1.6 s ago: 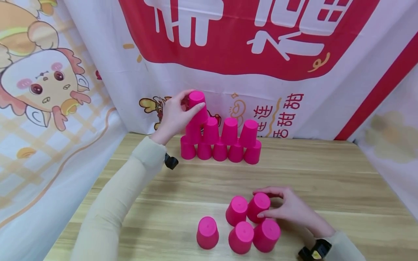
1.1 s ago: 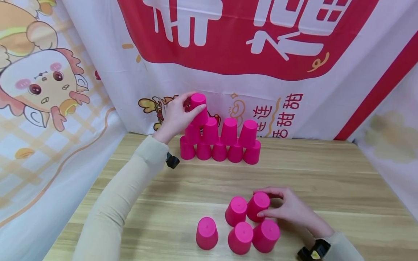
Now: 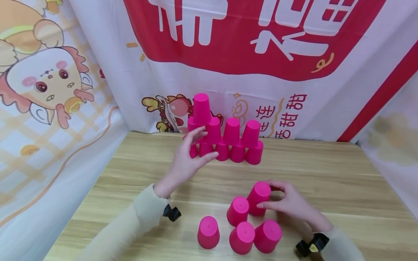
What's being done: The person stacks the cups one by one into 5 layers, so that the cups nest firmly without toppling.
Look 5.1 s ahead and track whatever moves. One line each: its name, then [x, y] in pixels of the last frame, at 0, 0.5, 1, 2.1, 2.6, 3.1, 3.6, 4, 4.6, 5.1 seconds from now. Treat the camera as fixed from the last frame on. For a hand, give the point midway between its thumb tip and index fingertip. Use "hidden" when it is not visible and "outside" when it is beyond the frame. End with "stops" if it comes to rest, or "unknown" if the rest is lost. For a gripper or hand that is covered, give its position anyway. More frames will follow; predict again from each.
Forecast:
pink plastic cup: [259, 198] [261, 168] [261, 137] [248, 110] stops
pink plastic cup: [208, 232] [208, 232] [208, 232] [210, 231] [211, 230] [210, 223] [207, 208] [207, 190] [209, 169] [214, 153]
left hand: [207, 139] [212, 162] [212, 187] [210, 221] [212, 223] [211, 215] [207, 200] [206, 182] [206, 162] [210, 146]
right hand: [254, 193] [257, 164] [256, 133] [244, 105] [241, 106] [254, 111] [252, 144] [257, 176] [260, 222] [262, 227]

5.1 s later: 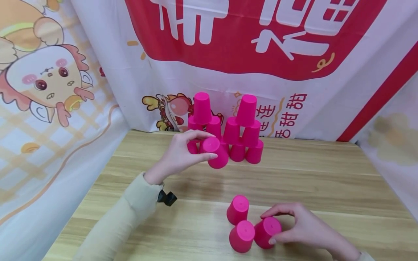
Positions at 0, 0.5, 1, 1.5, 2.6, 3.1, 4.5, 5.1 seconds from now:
pink plastic cup: [215, 152] [222, 142] [229, 124] [226, 89] [224, 108] stops
left hand: [211, 145] [217, 134] [222, 117] [219, 81] [225, 98] [223, 98] [241, 186] [242, 204]

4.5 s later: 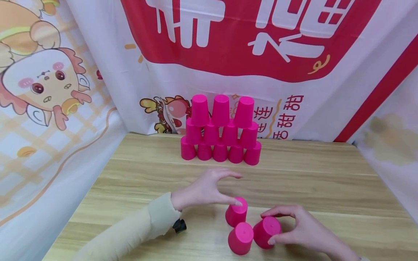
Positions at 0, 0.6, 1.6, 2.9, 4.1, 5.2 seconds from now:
pink plastic cup: [267, 232] [266, 230] [270, 172] [250, 81] [234, 85] [233, 85]
pink plastic cup: [236, 212] [237, 210] [237, 210] [236, 210] [235, 210] [208, 134]
left hand: [239, 188] [240, 205] [239, 208] [238, 208] [236, 208] [210, 127]
right hand: [262, 224] [261, 222] [274, 164] [253, 66] [228, 68] [246, 152]

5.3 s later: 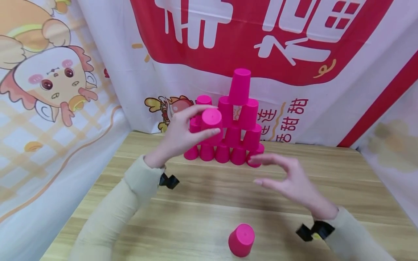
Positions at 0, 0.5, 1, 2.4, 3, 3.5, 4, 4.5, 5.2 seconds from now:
pink plastic cup: [212, 125] [211, 88] [215, 81] [216, 85] stops
pink plastic cup: [242, 240] [242, 240] [240, 239] [244, 183] [257, 99] [268, 49] [249, 49] [234, 53] [231, 53]
left hand: [213, 119] [212, 79] [217, 72] [210, 81] [208, 83] [187, 101] [180, 144] [177, 154] [177, 150]
right hand: [249, 170] [243, 224] [236, 234] [238, 186] [248, 102] [258, 57] [242, 56] [230, 58] [228, 58]

